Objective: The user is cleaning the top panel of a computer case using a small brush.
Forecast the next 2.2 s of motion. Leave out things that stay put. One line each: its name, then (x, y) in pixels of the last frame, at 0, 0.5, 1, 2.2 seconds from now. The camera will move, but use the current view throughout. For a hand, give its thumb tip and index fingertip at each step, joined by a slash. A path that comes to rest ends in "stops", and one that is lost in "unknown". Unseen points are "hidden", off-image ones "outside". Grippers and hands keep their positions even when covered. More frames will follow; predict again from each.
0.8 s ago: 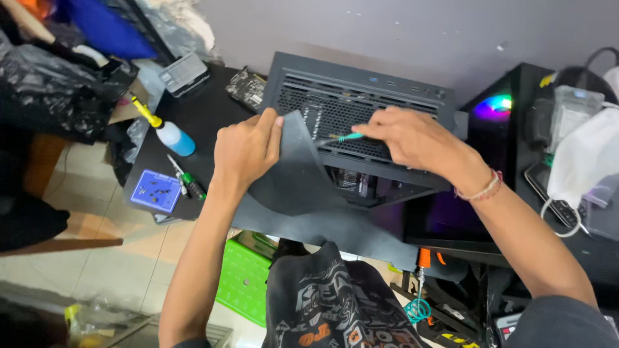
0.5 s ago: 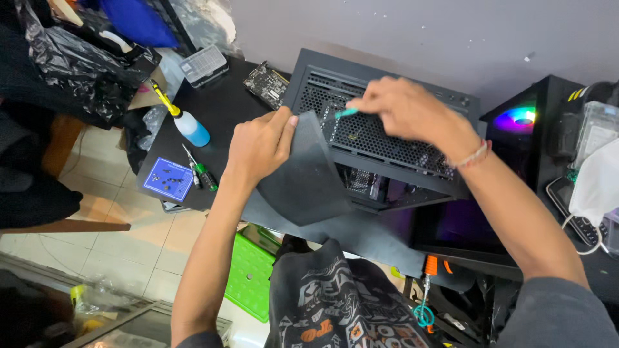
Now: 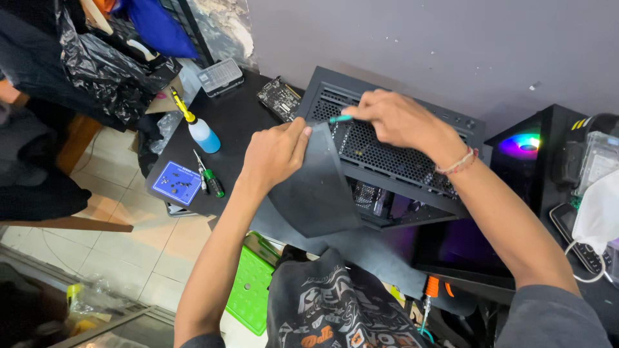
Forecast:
black mesh dust filter: (314, 186) (312, 187) (312, 183) (378, 145)
teal toothbrush: (344, 118) (379, 129) (421, 145) (519, 139)
left hand: (309, 131)/(300, 140) (308, 127)/(299, 136) (323, 110)/(316, 127) (294, 90)/(291, 109)
right hand: (373, 116)/(344, 117) (408, 137)/(387, 135) (405, 176)/(425, 181) (466, 163)/(502, 158)

